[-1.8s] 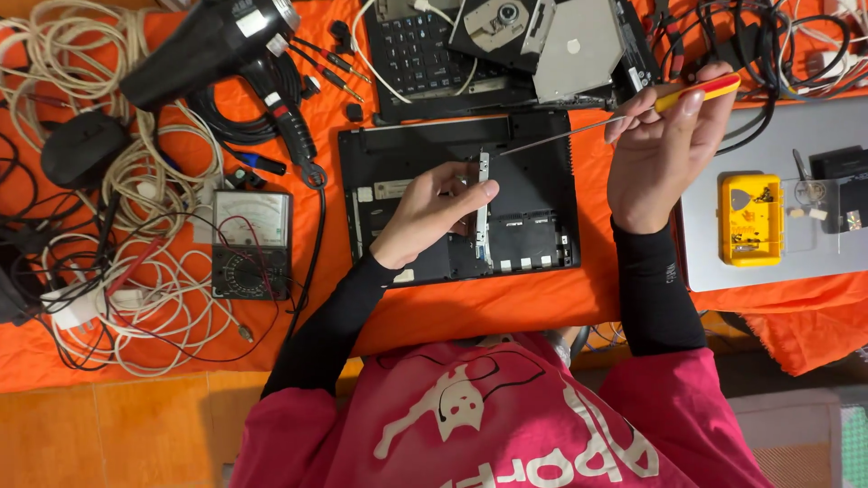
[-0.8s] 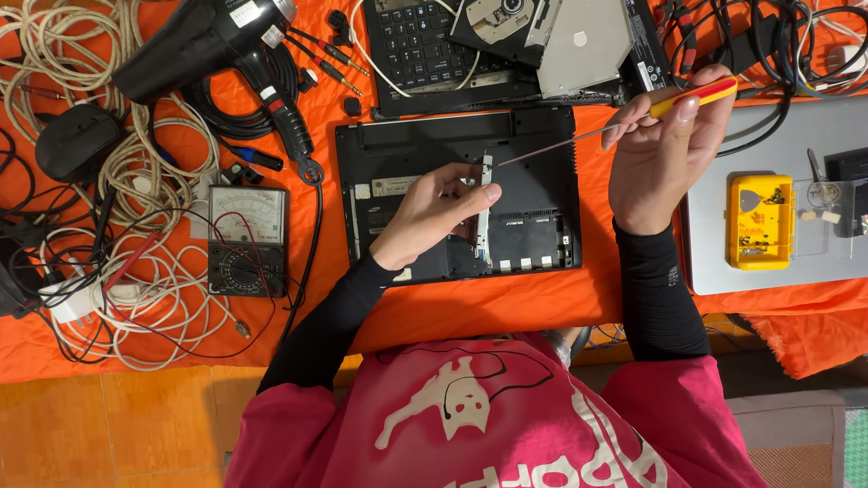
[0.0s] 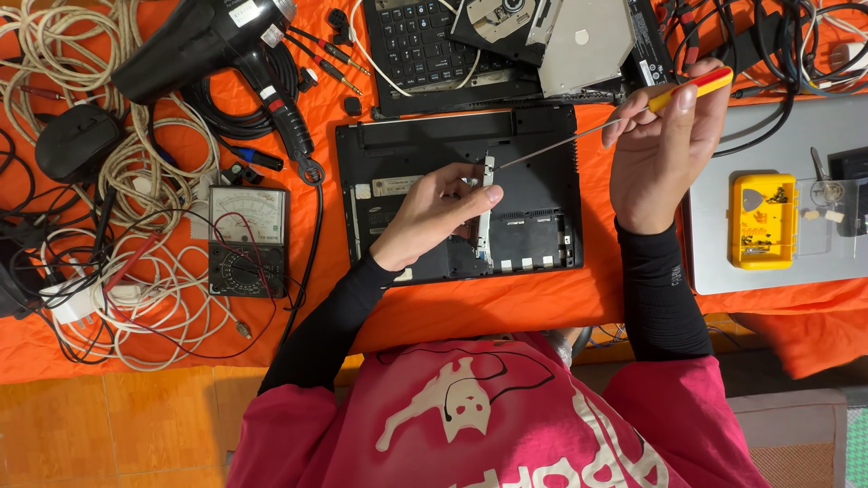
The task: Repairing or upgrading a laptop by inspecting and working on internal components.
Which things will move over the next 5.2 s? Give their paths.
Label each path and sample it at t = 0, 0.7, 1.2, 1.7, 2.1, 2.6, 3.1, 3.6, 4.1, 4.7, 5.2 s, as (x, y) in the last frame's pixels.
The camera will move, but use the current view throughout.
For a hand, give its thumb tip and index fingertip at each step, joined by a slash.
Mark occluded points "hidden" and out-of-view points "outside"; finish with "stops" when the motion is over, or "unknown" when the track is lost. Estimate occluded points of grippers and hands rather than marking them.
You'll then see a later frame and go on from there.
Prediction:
yellow and red long screwdriver: (617, 121) (618, 118) (620, 119) (618, 119) (618, 119) (646, 116) (690, 252) (667, 251) stops
right hand: (691, 94)/(685, 81) (688, 85)/(681, 77) (691, 85)/(681, 76) (689, 79)/(678, 69) (688, 79)/(673, 75) (725, 91)/(707, 78) (762, 254)/(772, 252) (723, 254)/(732, 252) stops

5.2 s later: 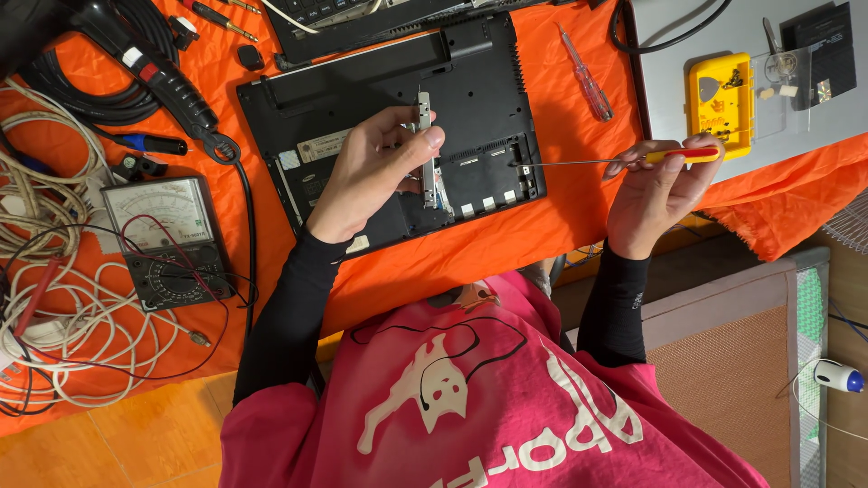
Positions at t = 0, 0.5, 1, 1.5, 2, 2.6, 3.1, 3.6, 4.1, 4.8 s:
yellow and red long screwdriver: (614, 161) (620, 161) (618, 161) (621, 163) (622, 165) (628, 161) (620, 79) (579, 57) (574, 53) (572, 54)
laptop drive in silver metal caddy: (427, 149) (428, 151) (430, 153) (430, 153) (431, 154) (435, 157) stops
left hand: (435, 133)/(435, 121) (437, 136)/(437, 127) (440, 138)/(439, 132) (438, 138)/(439, 133) (439, 139)/(439, 134) (443, 143)/(440, 128) (444, 150)/(444, 138) stops
right hand: (677, 153)/(683, 150) (685, 155)/(690, 152) (677, 154)/(686, 150) (679, 164)/(690, 157) (676, 166)/(692, 156) (686, 166)/(697, 155) (731, 60)/(751, 23) (677, 14)/(658, 11) (664, 10)/(649, 4) (660, 11)/(644, 7)

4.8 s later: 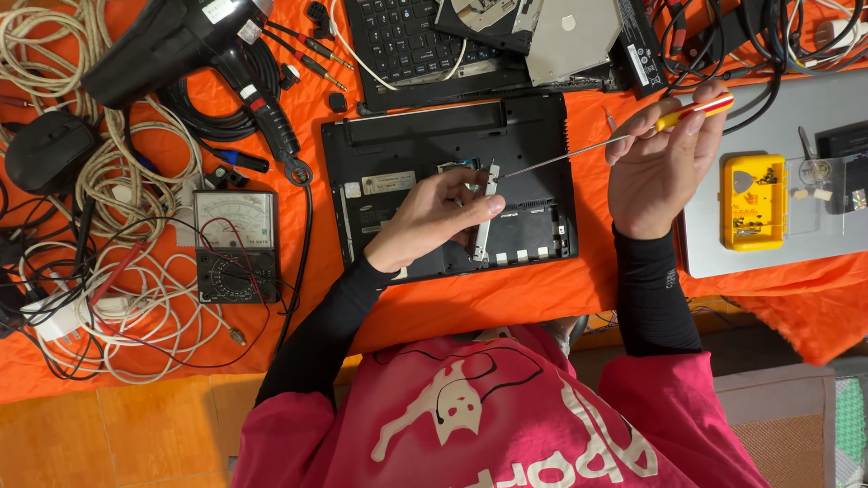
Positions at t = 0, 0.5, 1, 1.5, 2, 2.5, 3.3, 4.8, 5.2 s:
yellow and red long screwdriver: (620, 138) (618, 139) (617, 138) (619, 139) (623, 141) (637, 148) (551, 152) (546, 203) (544, 198)
left hand: (497, 203)/(494, 191) (497, 205)/(492, 191) (497, 205)/(492, 190) (495, 203)/(493, 193) (496, 202)/(492, 190) (496, 203)/(488, 188) (491, 202)/(485, 187) (484, 200)/(478, 179) (484, 199)/(478, 180)
right hand: (702, 114)/(689, 109) (700, 113)/(687, 108) (701, 112)/(686, 106) (700, 113)/(688, 108) (704, 120)/(697, 109) (713, 126)/(720, 113) (548, 125)/(608, 68) (556, 186)/(570, 135) (556, 174)/(567, 127)

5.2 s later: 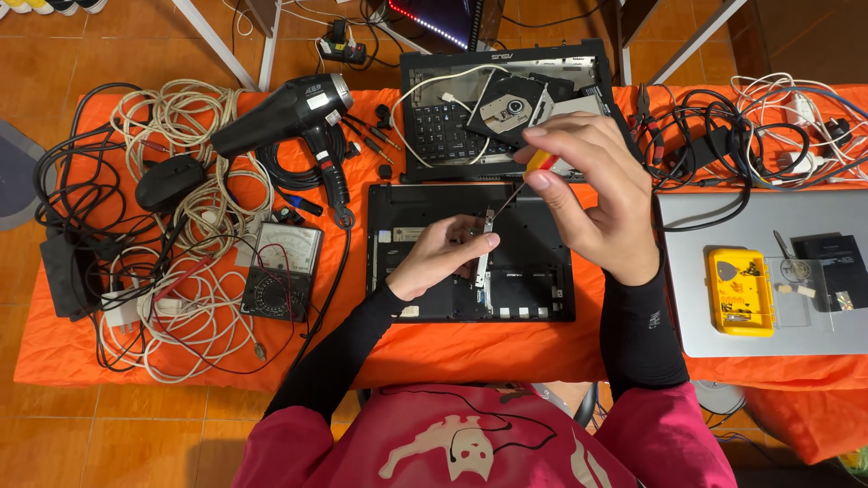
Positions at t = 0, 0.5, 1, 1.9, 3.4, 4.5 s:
yellow and red long screwdriver: (522, 183) (519, 186) (525, 177) (519, 178) (551, 177) (509, 229)
left hand: (493, 239)/(491, 233) (492, 239)/(490, 234) (493, 239)/(490, 233) (490, 235)/(488, 229) (485, 233)/(485, 222) (494, 259)/(495, 221)
right hand: (530, 171)/(531, 133) (521, 172)/(530, 139) (529, 172)/(533, 138) (534, 167)/(529, 144) (552, 184)/(568, 141) (479, 287)/(489, 198)

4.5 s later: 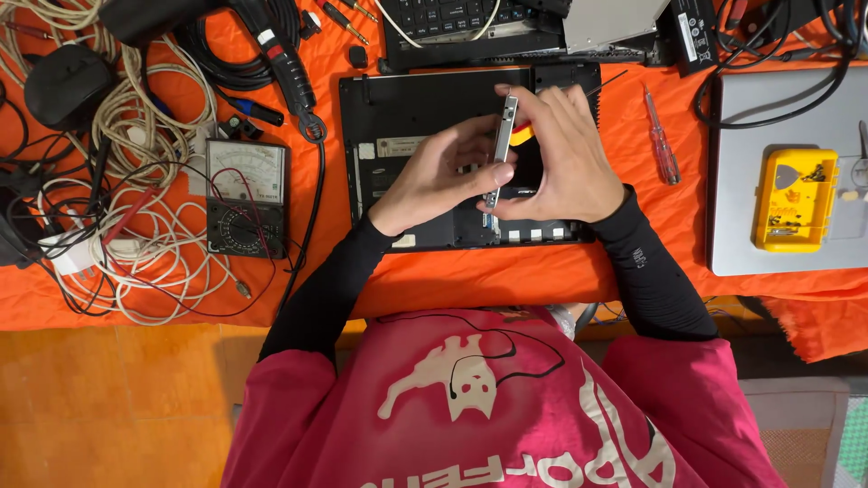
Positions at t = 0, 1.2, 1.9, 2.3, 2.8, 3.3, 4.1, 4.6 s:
yellow and red long screwdriver: (526, 131) (520, 141) (520, 147) (521, 165) (667, 161) outside outside outside
laptop drive in silver metal caddy: (500, 152) (497, 160) (498, 161) (489, 163) (462, 139) (474, 141) (467, 150) (472, 150)
left hand: (505, 173)/(507, 118) (503, 184)/(502, 133) (505, 181)/(502, 129) (495, 181)/(490, 131) (478, 156)/(477, 111) (487, 160)/(487, 111) (485, 173)/(469, 120) (485, 174)/(477, 120)
right hand: (484, 205)/(501, 88) (488, 211)/(494, 97) (484, 212)/(498, 96) (485, 225)/(505, 107) (649, 147)/(665, 126) outside outside outside

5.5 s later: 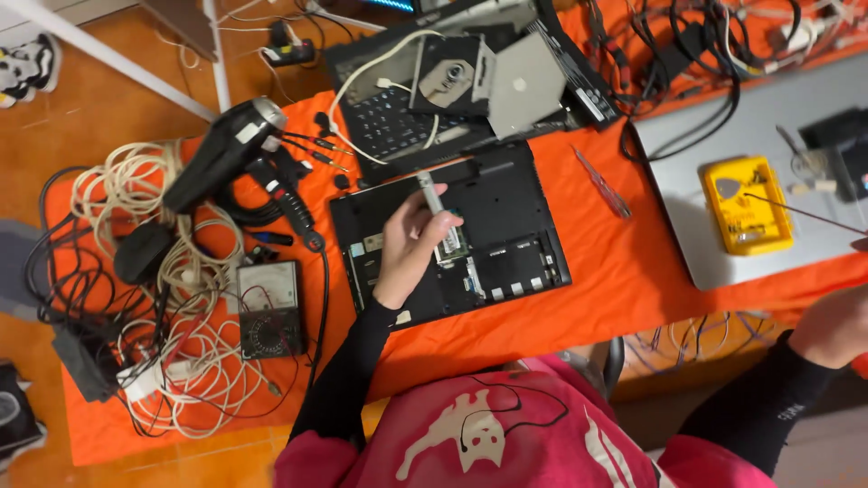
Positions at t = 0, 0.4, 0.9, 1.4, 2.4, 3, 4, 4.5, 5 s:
yellow and red long screwdriver: (848, 228) (781, 149) (637, 74) (579, 73) (530, 110) (524, 111) (501, 117) (498, 120) (495, 129)
laptop drive in silver metal caddy: (438, 210) (435, 193) (415, 187) (415, 184) (412, 183) (414, 185) (424, 188) stops
left hand: (445, 217)/(443, 188) (442, 202)/(431, 175) (423, 194)/(413, 171) (420, 190)/(397, 161) (417, 189)/(398, 161) (417, 190)/(402, 164) (424, 194)/(422, 170) stops
right hand: outside/(845, 255) outside/(828, 166) (743, 35)/(718, 39) (667, 22)/(639, 43) (603, 55)/(582, 80) (579, 69)/(563, 87) (547, 76)/(534, 90) (540, 77)/(530, 97) (525, 85)/(526, 102)

